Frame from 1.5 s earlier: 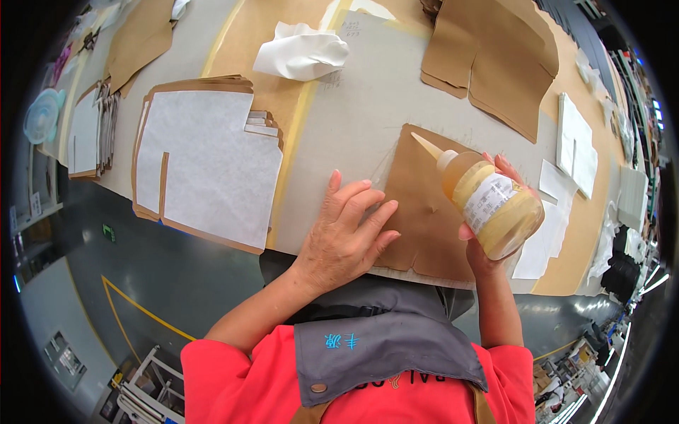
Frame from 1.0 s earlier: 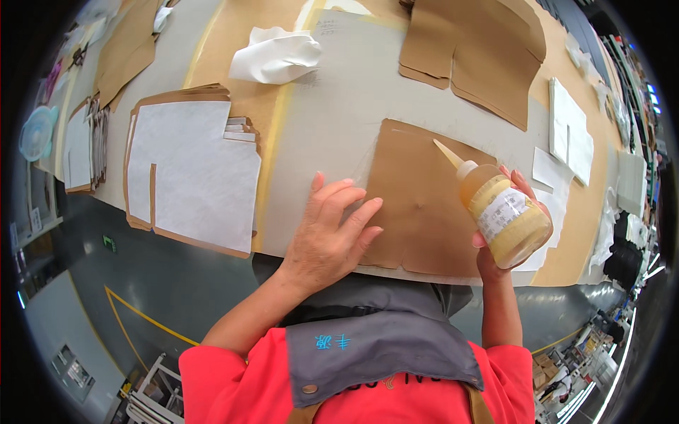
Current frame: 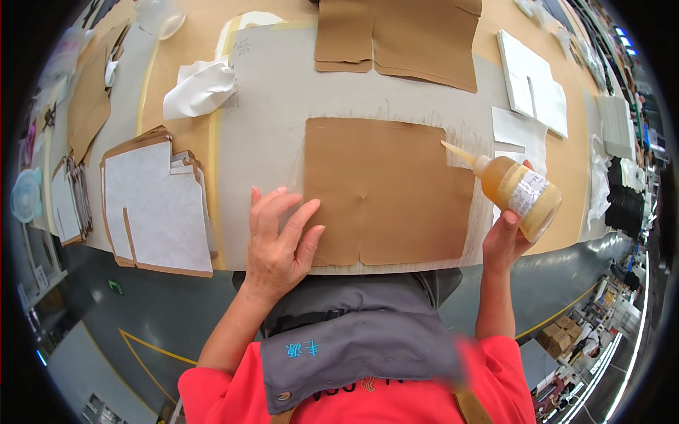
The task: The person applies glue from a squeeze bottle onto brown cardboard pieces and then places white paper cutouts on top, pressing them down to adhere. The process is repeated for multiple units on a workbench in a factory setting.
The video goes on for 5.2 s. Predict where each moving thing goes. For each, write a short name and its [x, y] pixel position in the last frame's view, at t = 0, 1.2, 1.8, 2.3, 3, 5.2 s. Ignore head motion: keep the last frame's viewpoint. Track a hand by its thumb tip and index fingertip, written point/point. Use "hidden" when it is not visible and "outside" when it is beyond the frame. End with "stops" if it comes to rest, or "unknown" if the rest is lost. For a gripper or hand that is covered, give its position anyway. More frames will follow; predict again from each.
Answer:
glue squeeze bottle: [518, 193] [526, 256] [515, 289] [500, 283] [463, 276] [477, 287]
right hand: [511, 217]/[538, 174] [521, 276]/[550, 240] [511, 309]/[535, 273] [510, 301]/[509, 269] [474, 301]/[479, 253] [476, 322]/[508, 247]

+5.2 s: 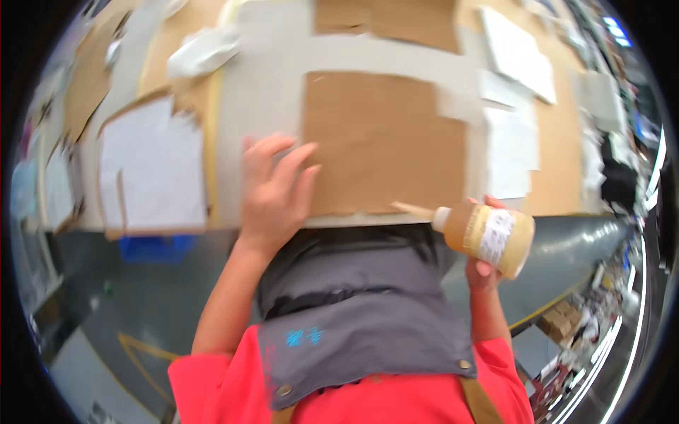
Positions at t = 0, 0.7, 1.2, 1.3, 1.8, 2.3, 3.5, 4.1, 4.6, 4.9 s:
glue squeeze bottle: [485, 234] [465, 138] [459, 155] [459, 164] [451, 196] [460, 115] [414, 158] [569, 146] [570, 157] [570, 157]
left hand: [309, 171]/[309, 149] [309, 172]/[307, 152] [313, 170]/[310, 151] [312, 169]/[311, 150] [307, 166]/[307, 148] [285, 161]/[288, 142] [283, 159]/[290, 143] [265, 163]/[271, 148] [239, 172]/[240, 160] [271, 140]/[285, 122]
right hand: [490, 267]/[510, 194] [480, 164]/[492, 112] [475, 178]/[478, 126] [472, 189]/[478, 133] [458, 227]/[462, 156] [499, 132]/[460, 94] [436, 182]/[425, 122] [591, 155]/[566, 129] [545, 108]/[551, 106] [525, 94]/[524, 97]

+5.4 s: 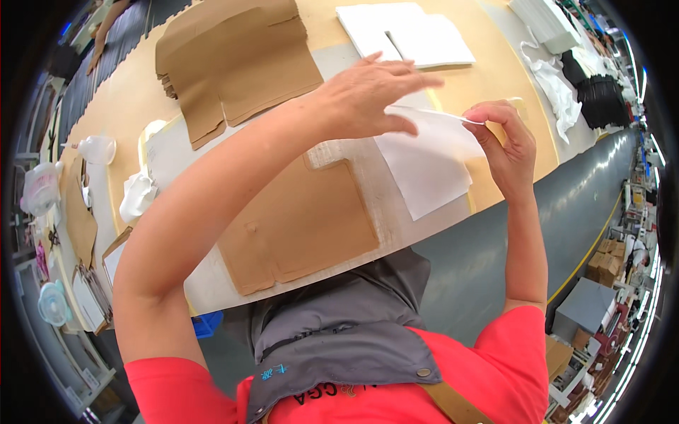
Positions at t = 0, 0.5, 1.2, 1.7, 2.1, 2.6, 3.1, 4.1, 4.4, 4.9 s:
white paper cutout: [430, 154] [444, 128] [292, 238] [284, 217] [285, 217] [285, 216] [284, 214] [277, 215] [280, 215] [283, 214]
left hand: [416, 117]/[441, 82] [393, 120]/[392, 131] [236, 253]/[253, 230] [226, 228]/[247, 210] [227, 223]/[243, 203] [227, 222]/[244, 202] [227, 218]/[249, 209] [232, 238]/[212, 201] [237, 244]/[234, 212] [244, 250]/[246, 220]
right hand: [468, 123]/[475, 115] [466, 211]/[456, 143] [363, 227]/[361, 210] [353, 201]/[353, 184] [352, 200]/[353, 183] [351, 200]/[353, 183] [351, 200]/[352, 183] [351, 201]/[351, 181] stops

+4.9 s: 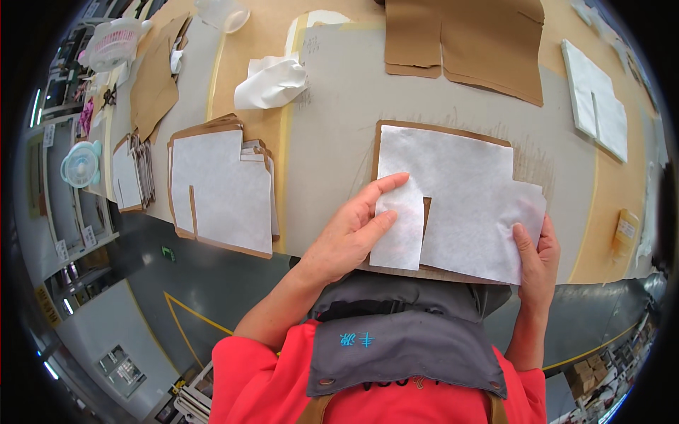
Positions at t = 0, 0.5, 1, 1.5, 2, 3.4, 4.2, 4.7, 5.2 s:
left hand: [396, 216]/[404, 181] [396, 226]/[402, 190] [392, 260]/[401, 228] [362, 251]/[397, 244] [336, 250]/[384, 248] [473, 249]/[500, 244] [363, 252]/[397, 247] [346, 247]/[383, 245] [418, 173]/[415, 127]
right hand: [518, 225]/[520, 203] [518, 224]/[520, 203] [518, 223]/[519, 203] [520, 222]/[521, 205] [517, 224]/[522, 201] [517, 270]/[522, 251] [451, 287]/[453, 261] [466, 284]/[482, 253] [457, 195]/[495, 143]

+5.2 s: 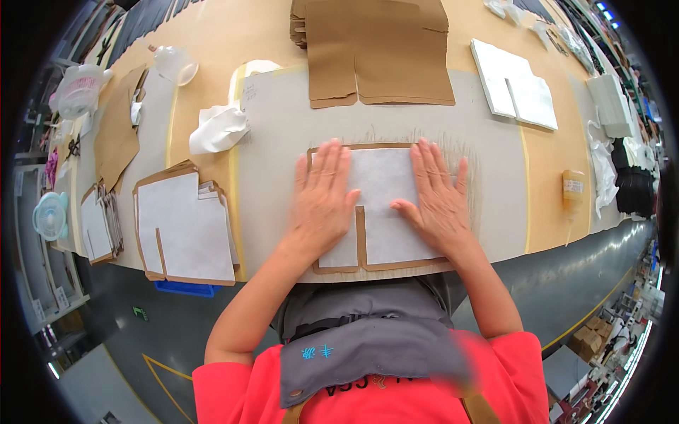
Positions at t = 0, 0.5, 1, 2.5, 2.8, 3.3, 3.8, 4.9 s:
brown cardboard piece: [377, 146] [377, 146] [377, 146] [397, 206] [390, 229] [187, 232] [179, 227] [179, 227]
white paper cutout: [382, 207] [382, 207] [382, 207] [398, 205] [395, 225] [187, 229] [180, 226] [180, 226]
brown cardboard piece: [377, 55] [377, 55] [377, 55] [377, 55] [377, 55] [377, 55] [370, 34] [374, 24]
left hand: [351, 190]/[342, 151] [338, 230]/[312, 180] [377, 269]/[374, 207] [330, 231]/[289, 182] [315, 241]/[306, 209] [135, 255]/[132, 236] [140, 224]/[135, 211] [312, 25]/[322, 38]
right hand: [391, 202]/[417, 149] [413, 239]/[443, 179] [416, 185]/[425, 138] [424, 174]/[436, 161] [472, 207]/[472, 191] [188, 185]/[201, 176] [347, 97]/[352, 94] [379, 74]/[380, 65]

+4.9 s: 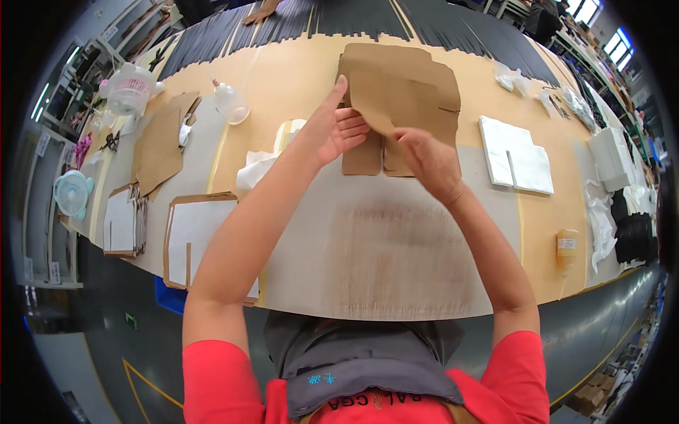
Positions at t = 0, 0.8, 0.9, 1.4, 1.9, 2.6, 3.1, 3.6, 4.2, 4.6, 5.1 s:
glue squeeze bottle: [567, 248] [567, 248] [567, 248] [567, 248] [567, 248] [567, 248] [567, 248] [567, 248] [567, 248] [571, 234] [594, 250]
brown cardboard piece: [401, 104] [392, 208] [393, 236] [391, 257] [389, 269] stops
left hand: [353, 98]/[358, 109] [340, 198]/[350, 172] [339, 221]/[337, 191] [347, 249]/[344, 228] [361, 298]/[373, 289] [353, 306]/[356, 303] [352, 304]/[358, 301] [352, 328]/[366, 311] [355, 335]/[374, 314] [386, 292]/[400, 253] [391, 343]/[408, 303]
right hand: [400, 147]/[402, 140] [474, 198]/[470, 193] [465, 217]/[462, 215] [448, 239]/[451, 232] [488, 239]/[500, 220] [382, 307]/[376, 298] [375, 309]/[370, 303] [394, 327]/[386, 308] [531, 261]/[533, 247] [565, 230]/[584, 220] [607, 248]/[597, 233]

